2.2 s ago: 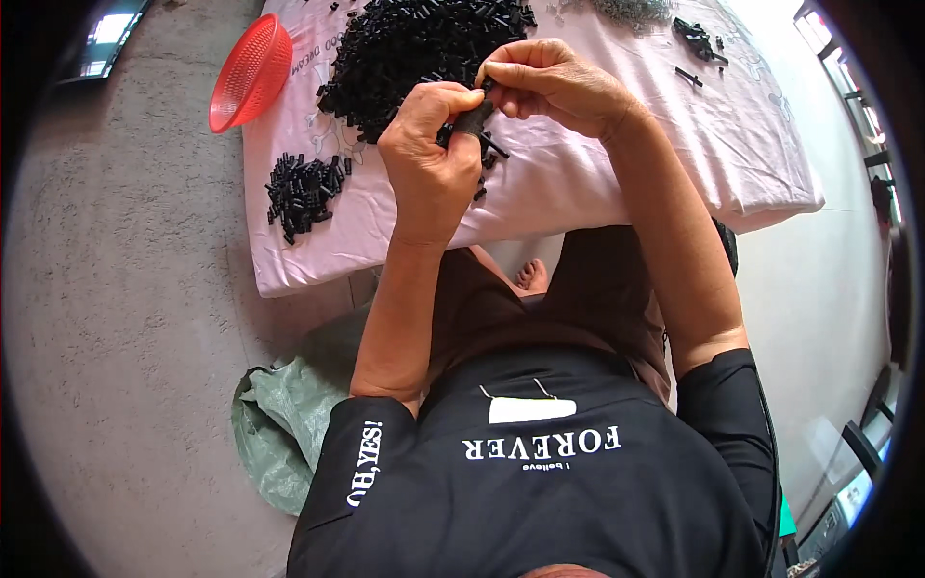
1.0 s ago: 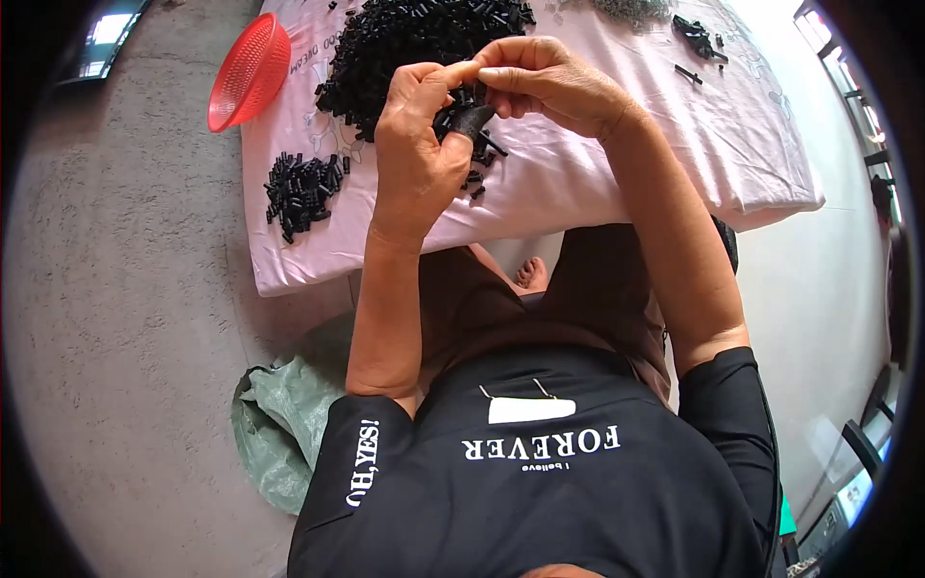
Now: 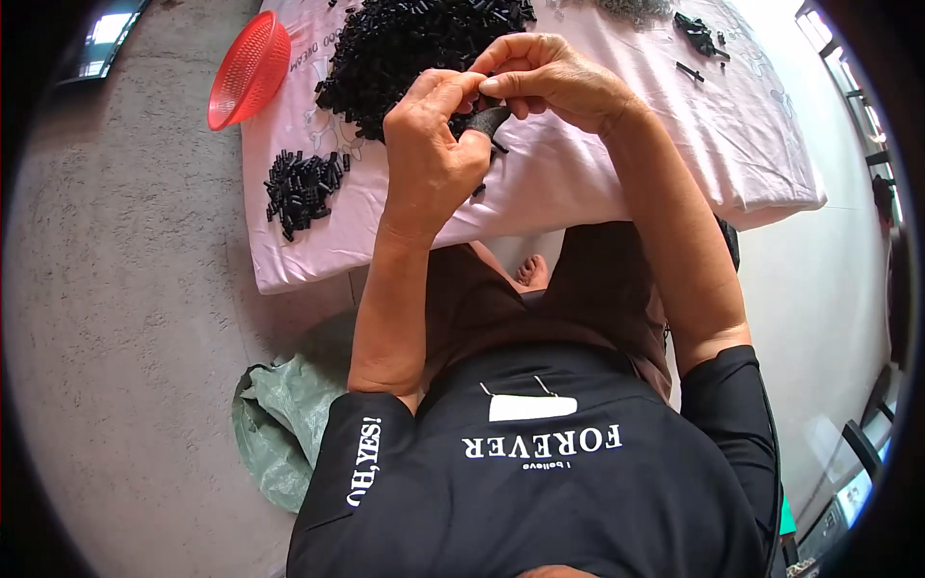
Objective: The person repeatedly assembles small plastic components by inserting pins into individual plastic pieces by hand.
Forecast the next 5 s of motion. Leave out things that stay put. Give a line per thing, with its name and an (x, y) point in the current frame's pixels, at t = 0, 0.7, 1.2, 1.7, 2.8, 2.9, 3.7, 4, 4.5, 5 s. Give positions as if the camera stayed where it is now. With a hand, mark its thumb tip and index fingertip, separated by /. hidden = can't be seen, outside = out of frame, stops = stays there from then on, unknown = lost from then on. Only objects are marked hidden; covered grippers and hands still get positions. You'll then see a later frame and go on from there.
left hand: (466, 123)/(484, 83) (382, 129)/(376, 104) (371, 128)/(373, 106) (452, 102)/(465, 78) (530, 106)/(548, 90) (530, 107)/(547, 93) (458, 100)/(464, 69) (461, 101)/(470, 75) (463, 99)/(467, 82) (485, 127)/(488, 118)
right hand: (478, 86)/(466, 74) (497, 47)/(485, 50) (525, 25)/(517, 28) (522, 27)/(512, 28) (534, 2)/(521, 7) (533, 3)/(520, 9) (497, 52)/(480, 52) (492, 59)/(478, 60) (497, 54)/(482, 56) (499, 52)/(485, 53)

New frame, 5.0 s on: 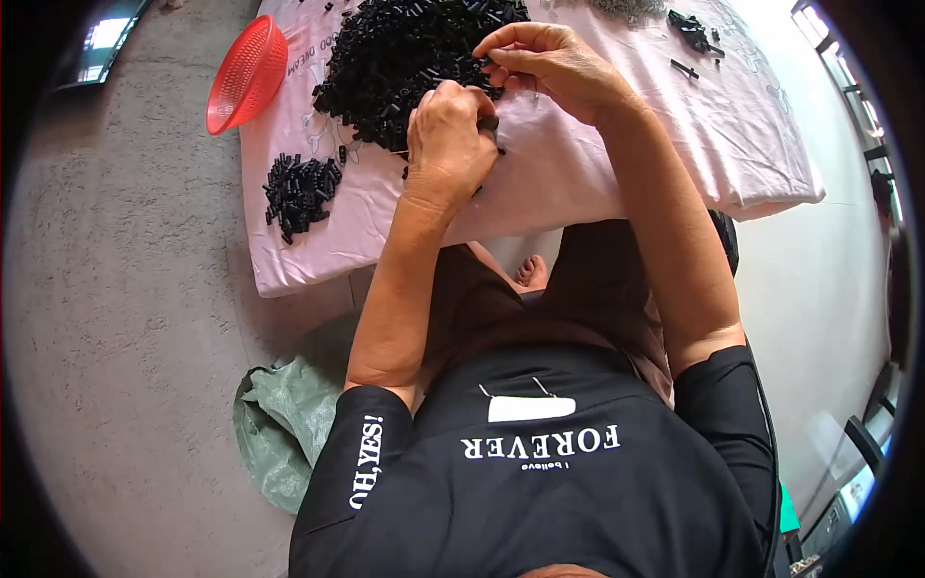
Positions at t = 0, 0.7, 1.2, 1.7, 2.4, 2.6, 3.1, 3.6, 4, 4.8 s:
small black plastic piece with pin: (484, 59) (477, 75) (478, 86) (482, 80) (490, 81) (488, 82) (475, 91) hidden hidden hidden
left hand: (482, 127)/(485, 118) (465, 106)/(465, 83) (460, 110)/(464, 96) (482, 97)/(470, 66) (484, 97)/(486, 69) (485, 99)/(486, 70) (479, 103)/(476, 77) (342, 151)/(336, 140) (319, 163)/(318, 151) (457, 188)/(456, 174)
right hand: (494, 52)/(481, 53) (486, 63)/(471, 65) (481, 75)/(469, 78) (486, 63)/(473, 56) (492, 66)/(482, 64) (495, 66)/(490, 63) (489, 74)/(482, 73) (487, 54)/(457, 47) (486, 56)/(459, 49) (485, 58)/(480, 66)

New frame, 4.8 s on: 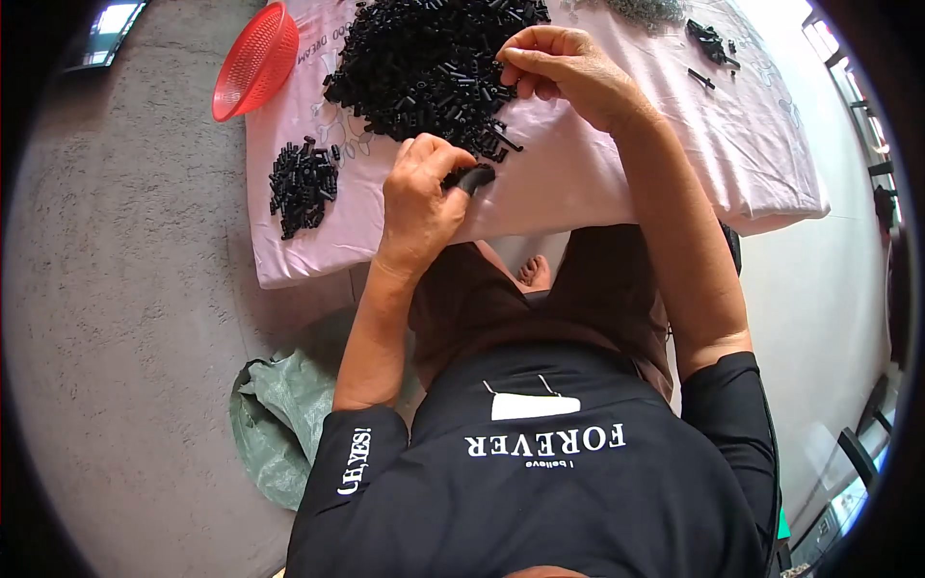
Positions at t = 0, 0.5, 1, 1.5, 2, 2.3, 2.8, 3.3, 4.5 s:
small black plastic piece with pin: hidden hidden hidden hidden hidden (488, 60) (488, 67) (513, 40) hidden
left hand: (470, 185)/(469, 171) (493, 172)/(462, 116) (473, 88)/(440, 44) (455, 77)/(471, 57) (462, 96)/(476, 71) (460, 94)/(479, 57) (466, 97)/(479, 54) (466, 88)/(478, 57) (532, 109)/(549, 94)
right hand: (505, 55)/(499, 64) (534, 26)/(525, 30) (541, 22)/(533, 24) (550, 17)/(540, 18) (536, 25)/(528, 27) (512, 48)/(503, 45) (497, 68)/(489, 60) (527, 35)/(514, 35) (542, 20)/(530, 20)

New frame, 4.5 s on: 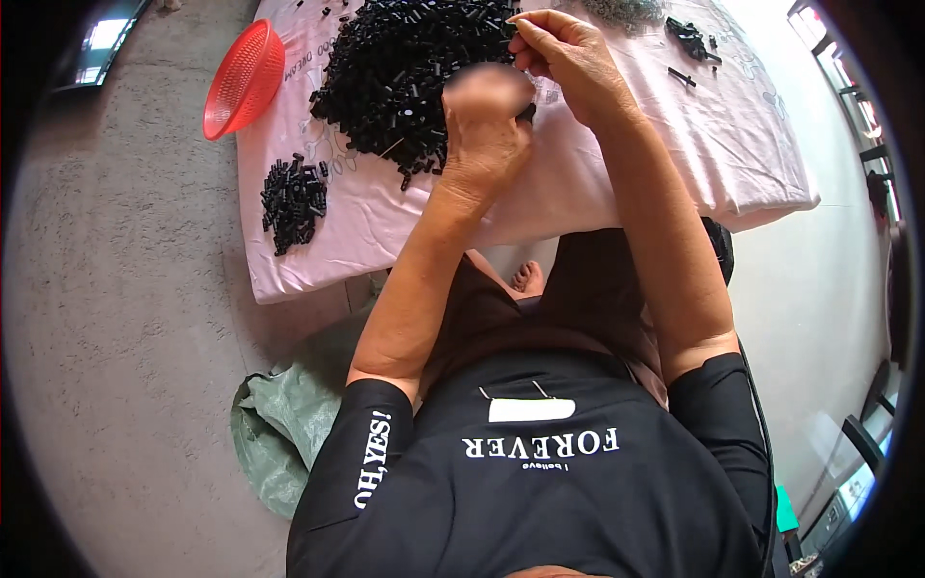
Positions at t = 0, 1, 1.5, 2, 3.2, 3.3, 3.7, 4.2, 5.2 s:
small black plastic piece with pin: hidden (492, 51) (480, 69) (481, 78) (473, 87) (473, 87) (475, 92) (473, 100) (472, 103)
left hand: (514, 117)/(530, 102) (487, 107)/(495, 89) (458, 92)/(461, 72) (458, 93)/(461, 76) (448, 125)/(455, 94) (451, 121)/(456, 91) (456, 124)/(461, 96) (451, 128)/(463, 106) (455, 134)/(460, 94)
right hand: (520, 27)/(509, 28) (506, 41)/(494, 44) (486, 58)/(476, 68) (483, 65)/(474, 79) (479, 75)/(472, 85) (479, 76)/(471, 87) (478, 81)/(467, 88) (477, 90)/(465, 97) (477, 94)/(461, 94)

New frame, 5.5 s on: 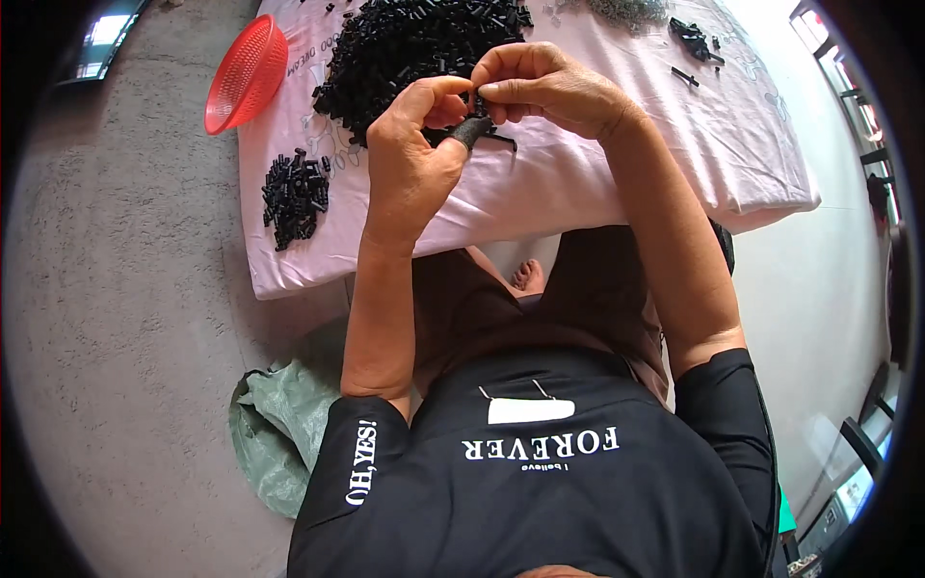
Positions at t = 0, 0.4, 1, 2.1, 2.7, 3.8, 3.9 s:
left hand: (461, 130)/(468, 87) (464, 131)/(472, 86) (478, 134)/(480, 92) (468, 130)/(486, 92) (372, 154)/(362, 131) (413, 188)/(417, 172) (418, 184)/(423, 167)
right hand: (482, 90)/(470, 90) (482, 89)/(473, 82) (482, 94)/(470, 81) (483, 93)/(470, 71) (485, 68)/(475, 66) unknown

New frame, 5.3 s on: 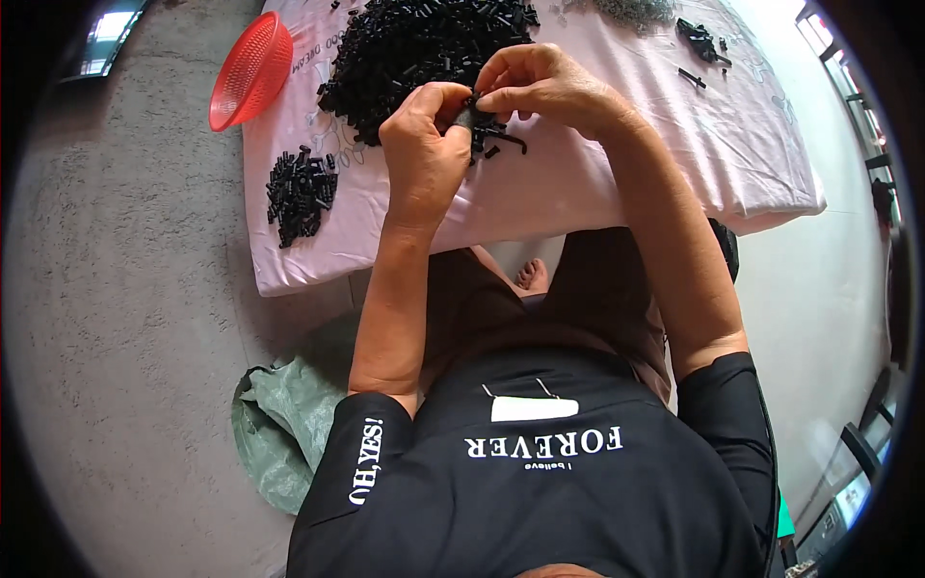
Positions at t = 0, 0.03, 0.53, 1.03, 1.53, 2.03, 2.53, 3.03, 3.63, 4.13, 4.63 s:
small black plastic piece with pin: (471, 101) (471, 101) (492, 48) (495, 49) (497, 49) (489, 66) (487, 76) (488, 79) (478, 89) (490, 70) (483, 84)
left hand: (455, 123)/(461, 101) (457, 122)/(463, 99) (461, 117)/(466, 88) (525, 106)/(530, 97) (482, 94)/(492, 75) (464, 97)/(470, 68) (472, 95)/(474, 82) (478, 161)/(498, 143) (458, 112)/(460, 94) (468, 163)/(482, 145) (480, 197)/(493, 180)
right hand: (483, 102)/(482, 89) (483, 103)/(481, 91) (491, 70)/(481, 65) (534, 16)/(524, 14) (521, 32)/(504, 28) (499, 57)/(483, 56) (496, 68)/(479, 69) (495, 68)/(481, 71) (490, 77)/(476, 78) (496, 65)/(480, 64) (491, 75)/(477, 74)

